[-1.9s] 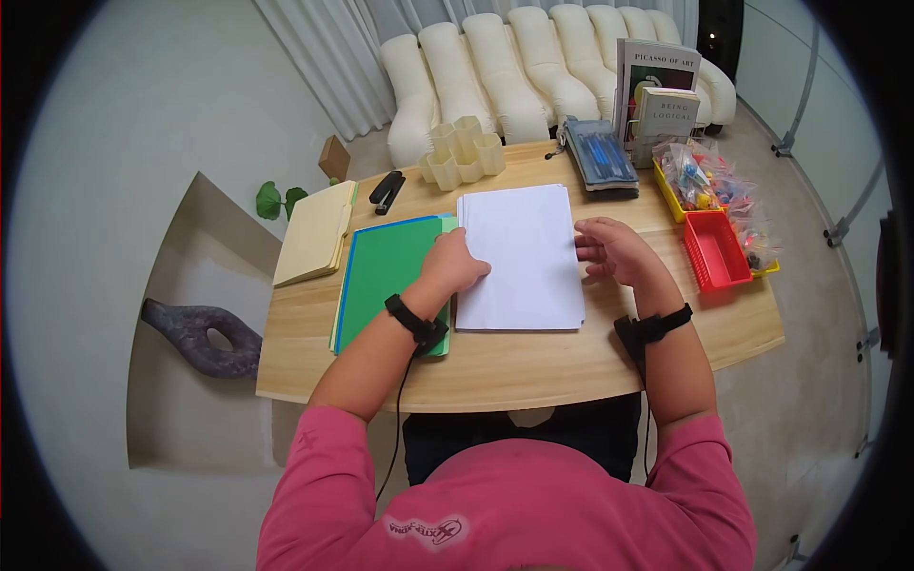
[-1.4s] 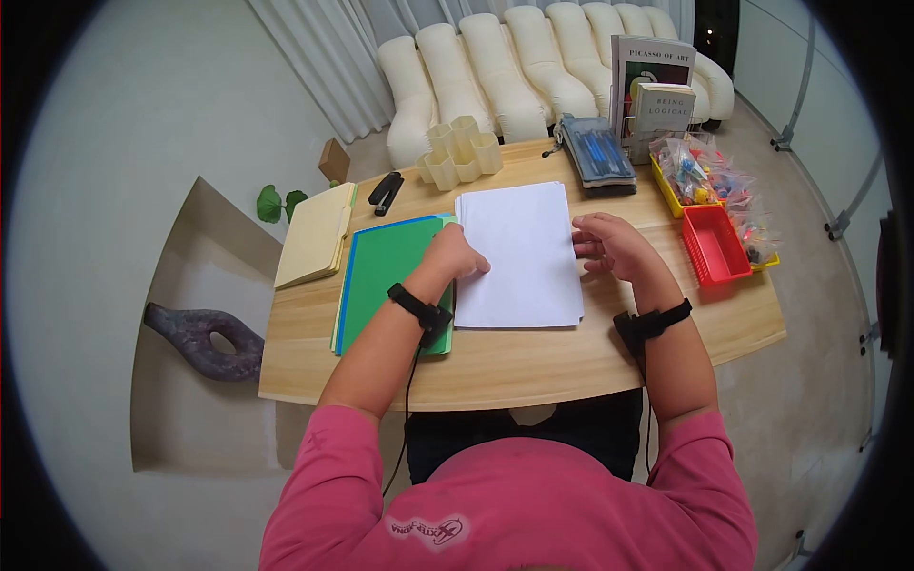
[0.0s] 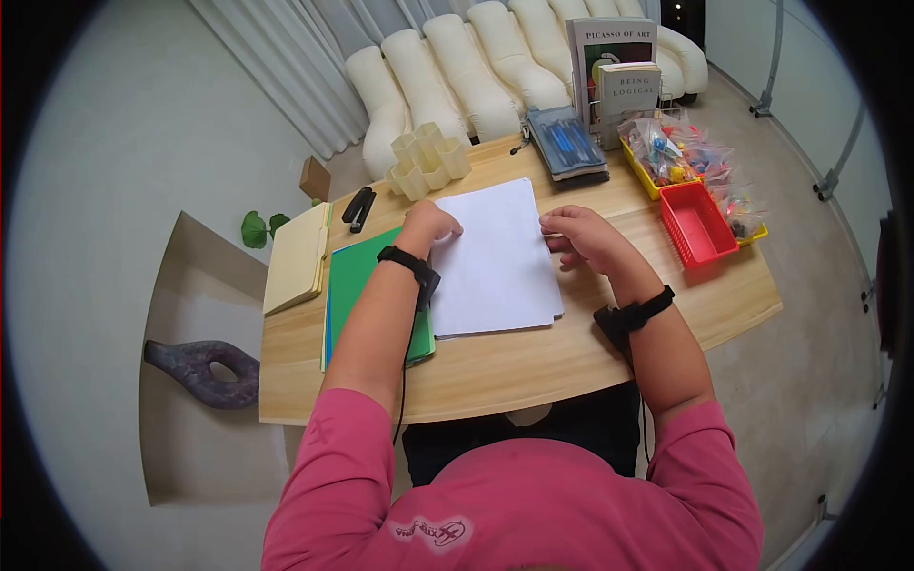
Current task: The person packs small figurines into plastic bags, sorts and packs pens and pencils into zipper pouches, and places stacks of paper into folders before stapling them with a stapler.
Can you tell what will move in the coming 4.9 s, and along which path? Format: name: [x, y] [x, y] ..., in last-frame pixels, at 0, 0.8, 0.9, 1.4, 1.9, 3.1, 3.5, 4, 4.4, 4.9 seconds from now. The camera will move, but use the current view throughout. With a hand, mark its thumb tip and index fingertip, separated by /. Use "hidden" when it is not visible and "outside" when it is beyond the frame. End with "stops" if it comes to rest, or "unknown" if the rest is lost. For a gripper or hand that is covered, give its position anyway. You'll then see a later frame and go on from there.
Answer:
stack of white paper sheets: [490, 257] [493, 247] [492, 230] [463, 210] [464, 199] [503, 201] [439, 269] [396, 304] [393, 311] [387, 319]
green file folder: [357, 285] [357, 285] [357, 285] [357, 285] [357, 285] [363, 320] [337, 339] [313, 338] [302, 344] [299, 349]
left hand: [459, 230]/[437, 225] [462, 212]/[459, 198] [460, 202]/[458, 180] [407, 218]/[396, 195] [421, 232]/[417, 216] [376, 351]/[377, 347] [252, 380]/[250, 365] [310, 376]/[307, 364] stops
right hand: [541, 218]/[540, 227] [541, 216]/[551, 208] [538, 211]/[551, 183] [520, 199]/[514, 189] [512, 211]/[509, 192] [550, 219]/[543, 204] [468, 268]/[465, 261] [409, 299]/[413, 296] [401, 306]/[407, 303] [395, 312]/[416, 301]

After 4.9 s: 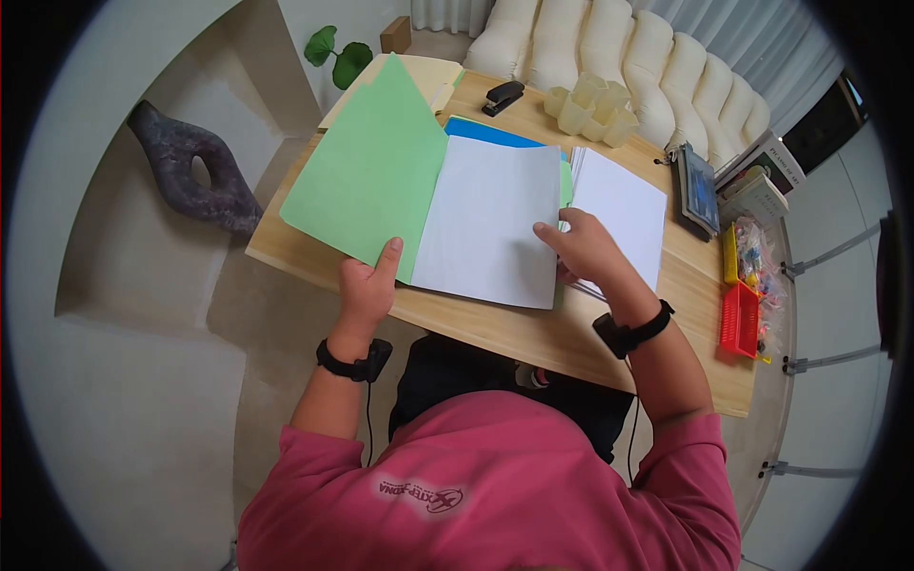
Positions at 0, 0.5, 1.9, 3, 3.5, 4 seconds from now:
green file folder: [400, 197] [394, 184] [380, 171] [385, 168] [394, 165] [491, 180]
black stapler: [503, 97] [503, 97] [455, 103] [510, 103] [517, 110] [522, 102]
left hand: [396, 239]/[399, 228] [387, 242]/[389, 229] [386, 243]/[384, 225] [386, 243]/[385, 224] [391, 245]/[387, 222] [416, 269]/[407, 215]
right hand: [546, 229]/[556, 230] [528, 113]/[544, 132] [439, 84]/[445, 95] [501, 76]/[511, 85] [521, 84]/[522, 86] [575, 106]/[575, 116]

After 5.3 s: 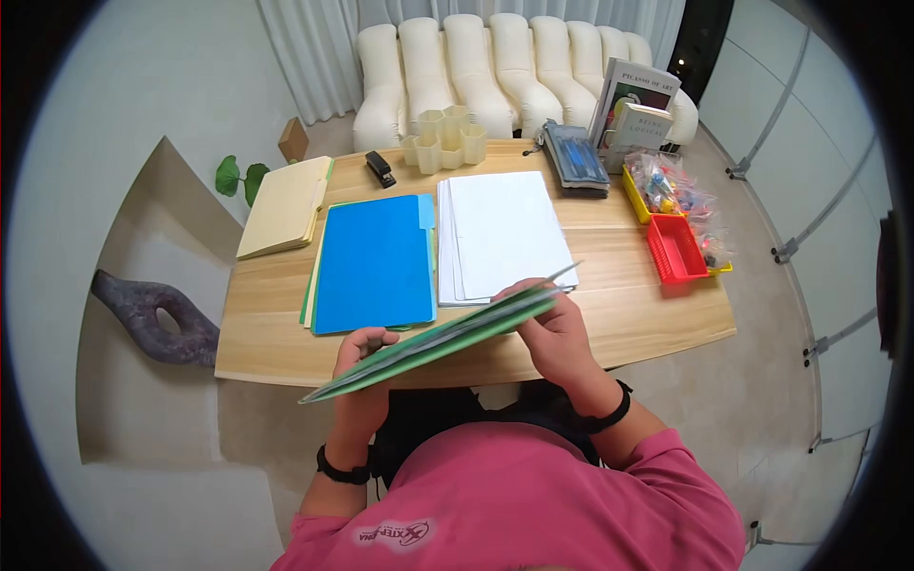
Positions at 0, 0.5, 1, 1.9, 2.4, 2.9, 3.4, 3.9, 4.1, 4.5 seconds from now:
stack of white paper sheets: [446, 337] [454, 266] [458, 253] hidden hidden hidden hidden hidden hidden hidden
green file folder: [443, 344] [456, 296] [450, 298] [462, 290] [290, 165] [281, 191] [287, 207] stops
left hand: [392, 356]/[386, 332] [394, 341]/[386, 312] [391, 340]/[384, 312] [405, 359]/[402, 335] [245, 248]/[239, 236] [238, 221]/[239, 217] [248, 236]/[238, 234] [281, 246]/[277, 222] stops
right hand: [509, 310]/[505, 291] [524, 319]/[577, 269] [507, 324]/[537, 261] [522, 316]/[521, 298] [593, 241]/[586, 219] [631, 189]/[617, 175] [624, 190]/[607, 180] stops

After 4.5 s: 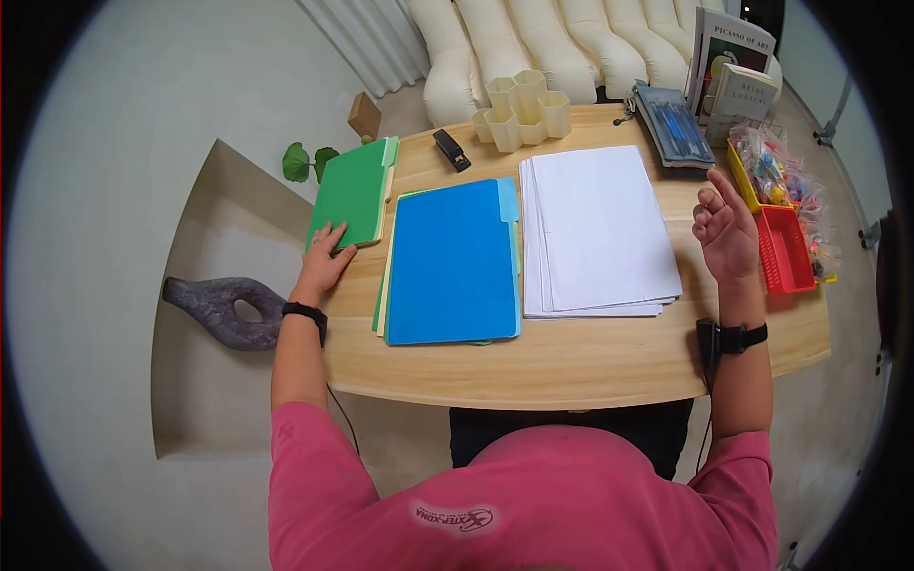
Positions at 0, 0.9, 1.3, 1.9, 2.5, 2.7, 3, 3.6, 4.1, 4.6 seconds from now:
stack of white paper sheets: [603, 228] [603, 228] [617, 239] [619, 240] [652, 175] [628, 212] [625, 199] [624, 217] [628, 183] [657, 161]
left hand: [354, 248]/[344, 223] [547, 238]/[533, 215] [552, 225]/[523, 204] [563, 215]/[542, 201] [567, 194]/[561, 161] [556, 199]/[543, 161] [555, 191]/[544, 162] [542, 195]/[538, 163] [519, 198]/[505, 172] [493, 368]/[478, 308]

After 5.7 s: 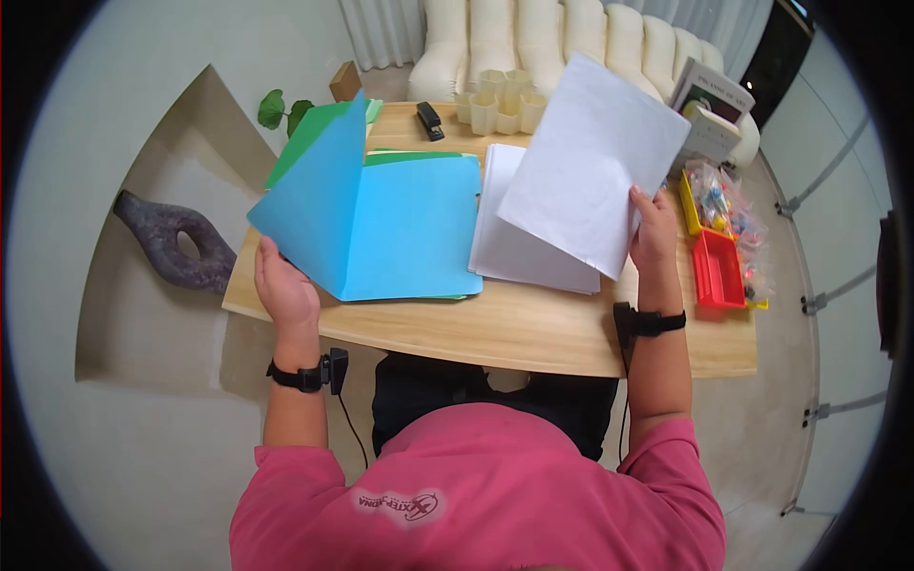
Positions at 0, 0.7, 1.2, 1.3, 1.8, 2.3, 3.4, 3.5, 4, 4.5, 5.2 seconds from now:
black stapler: [430, 121] [430, 121] [430, 121] [430, 121] [430, 121] [430, 121] [422, 123] [419, 120] [373, 135] [367, 141] [419, 123]
stack of white paper sheets: [590, 167] [421, 217] [413, 228] stops
blue file folder: [383, 226] [312, 222] [302, 220] [303, 220] [302, 220] [299, 223] [291, 217] stops
left hand: [270, 234]/[287, 223] [316, 269]/[326, 276] [313, 270]/[325, 278] [317, 271]/[326, 275] [319, 272]/[328, 276] [313, 269]/[325, 280] [309, 273]/[315, 269] stops
right hand: [634, 187]/[630, 176] [449, 200]/[451, 201] [437, 208]/[440, 210] [438, 209]/[441, 210] [434, 208]/[438, 210] [436, 184]/[465, 197] [403, 111]/[419, 112] [401, 107]/[417, 110] [353, 114]/[369, 125] [345, 119]/[363, 130] [399, 110]/[413, 113]

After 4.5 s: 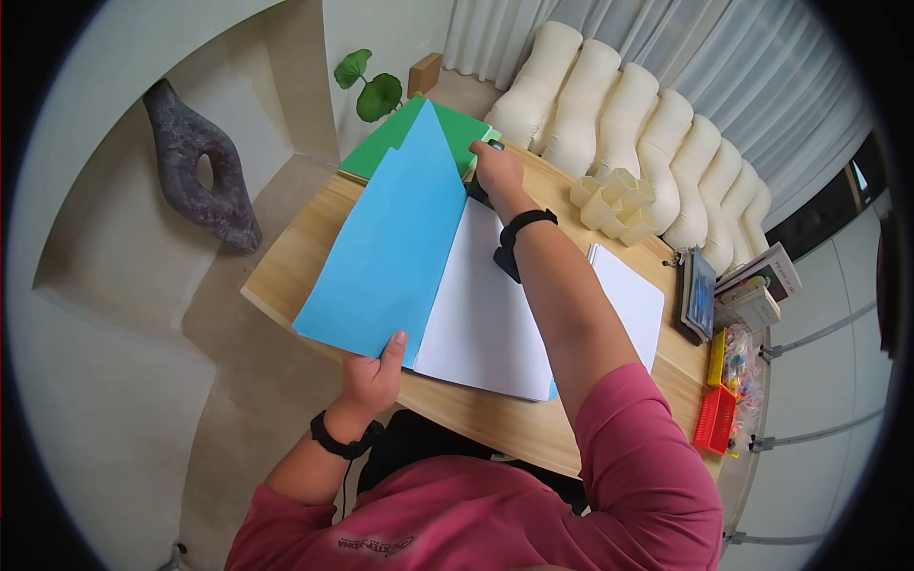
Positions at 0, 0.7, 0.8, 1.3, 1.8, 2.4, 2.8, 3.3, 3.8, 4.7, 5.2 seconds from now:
black stapler: [481, 177] [535, 184] stops
blue file folder: [394, 250] [393, 248] [394, 248] [400, 248] [514, 308] [487, 325] [448, 347] [578, 388] [643, 434] [669, 348] [437, 105]
left hand: [399, 333]/[404, 317] [400, 333]/[404, 319] [400, 335]/[404, 317] [405, 335]/[407, 320] [442, 356]/[418, 313] [415, 366]/[388, 327] [371, 390]/[343, 357] [494, 467]/[504, 432] [570, 445]/[590, 421] [541, 400]/[537, 369] [358, 129]/[357, 126]
right hand: [475, 144]/[482, 163] [526, 161]/[535, 170] [531, 165]/[538, 173] [533, 156]/[546, 170] [627, 246]/[624, 258] [616, 445]/[608, 445] [586, 450]/[580, 448] [621, 467]/[632, 424] [654, 477]/[674, 459] [695, 436]/[702, 402] [732, 349]/[721, 337]

